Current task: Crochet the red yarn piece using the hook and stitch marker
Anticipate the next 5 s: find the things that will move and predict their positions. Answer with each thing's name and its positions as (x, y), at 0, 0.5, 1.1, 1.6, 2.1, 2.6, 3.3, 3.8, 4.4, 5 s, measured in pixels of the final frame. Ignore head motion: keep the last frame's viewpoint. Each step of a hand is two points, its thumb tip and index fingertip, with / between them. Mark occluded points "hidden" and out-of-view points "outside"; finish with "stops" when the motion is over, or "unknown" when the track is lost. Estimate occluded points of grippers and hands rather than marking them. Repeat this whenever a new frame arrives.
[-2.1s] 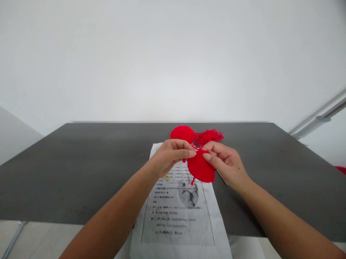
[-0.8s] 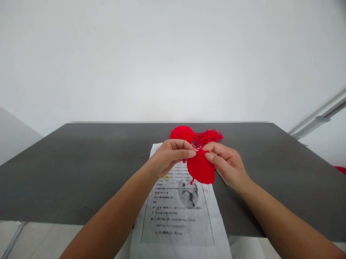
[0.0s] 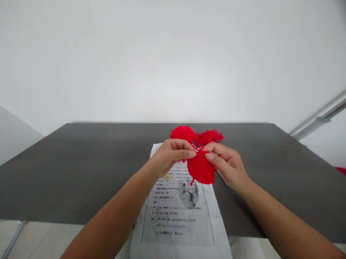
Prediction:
red crocheted round piece: (201, 168) (201, 168) (202, 168) (202, 167) (202, 167) (202, 167) (202, 162) (203, 160) (200, 162) (199, 163)
left hand: (200, 154)/(193, 156) (200, 154)/(193, 157) (200, 152)/(194, 156) (199, 153)/(193, 156) (200, 154)/(193, 156) (200, 153)/(193, 156) (188, 140)/(188, 138) (171, 131)/(171, 130) (200, 150)/(194, 151) (201, 153)/(193, 154)

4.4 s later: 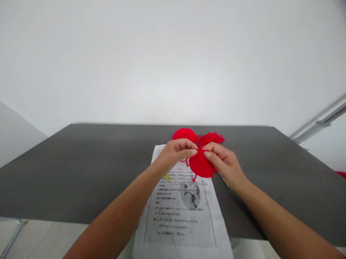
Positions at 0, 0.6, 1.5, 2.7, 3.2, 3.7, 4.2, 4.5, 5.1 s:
red crocheted round piece: (202, 163) (201, 164) (198, 163) (192, 157) (195, 156) (196, 154) (196, 161) stops
small yellow stitch marker: (168, 177) (168, 177) (168, 177) (168, 180) (214, 161) (202, 141) (202, 152) stops
left hand: (202, 152)/(197, 152) (203, 155)/(195, 156) (199, 155)/(193, 154) (191, 148)/(186, 148) (191, 146)/(187, 146) (193, 148)/(192, 146) (196, 152)/(197, 151) (198, 153)/(198, 153) (199, 152)/(199, 153)
right hand: (201, 152)/(202, 159) (201, 152)/(201, 159) (194, 154)/(198, 161) (172, 177)/(169, 183) (218, 160)/(210, 158) (198, 143)/(204, 143) (195, 153)/(203, 153) stops

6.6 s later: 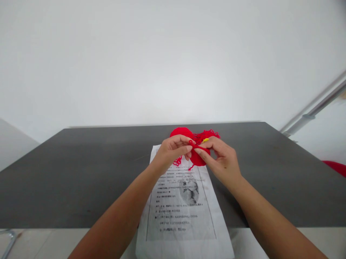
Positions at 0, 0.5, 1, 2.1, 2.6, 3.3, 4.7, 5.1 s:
red crocheted round piece: (198, 156) (197, 154) (193, 156) (197, 163) (196, 162) (187, 157) (199, 150) (199, 151)
small yellow stitch marker: (205, 140) (216, 135) (201, 148) (202, 152) (202, 150) (201, 147) (200, 150) (200, 150)
left hand: (196, 146)/(192, 145) (194, 148)/(190, 147) (191, 149)/(193, 150) (199, 154)/(198, 154) (196, 152)/(198, 153) (191, 148)/(194, 153) (196, 154)/(199, 157) (196, 153)/(199, 156)
right hand: (197, 148)/(200, 153) (213, 142)/(215, 143) (193, 149)/(200, 151) (196, 156)/(203, 154) (197, 155)/(203, 154) (194, 148)/(201, 149) (201, 146)/(201, 150) (198, 146)/(201, 151)

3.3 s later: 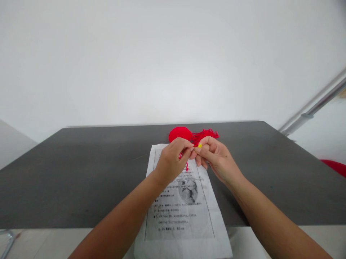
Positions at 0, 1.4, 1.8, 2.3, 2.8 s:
red crocheted round piece: (185, 156) (197, 149) (198, 150) (198, 149) hidden
left hand: (189, 147)/(193, 152) (194, 153)/(197, 156) (194, 152)/(198, 155) (197, 152)/(197, 154) (192, 152)/(192, 159)
right hand: (193, 147)/(200, 148) (199, 145)/(200, 149) (196, 145)/(200, 150) (197, 145)/(199, 149) (193, 148)/(196, 152)

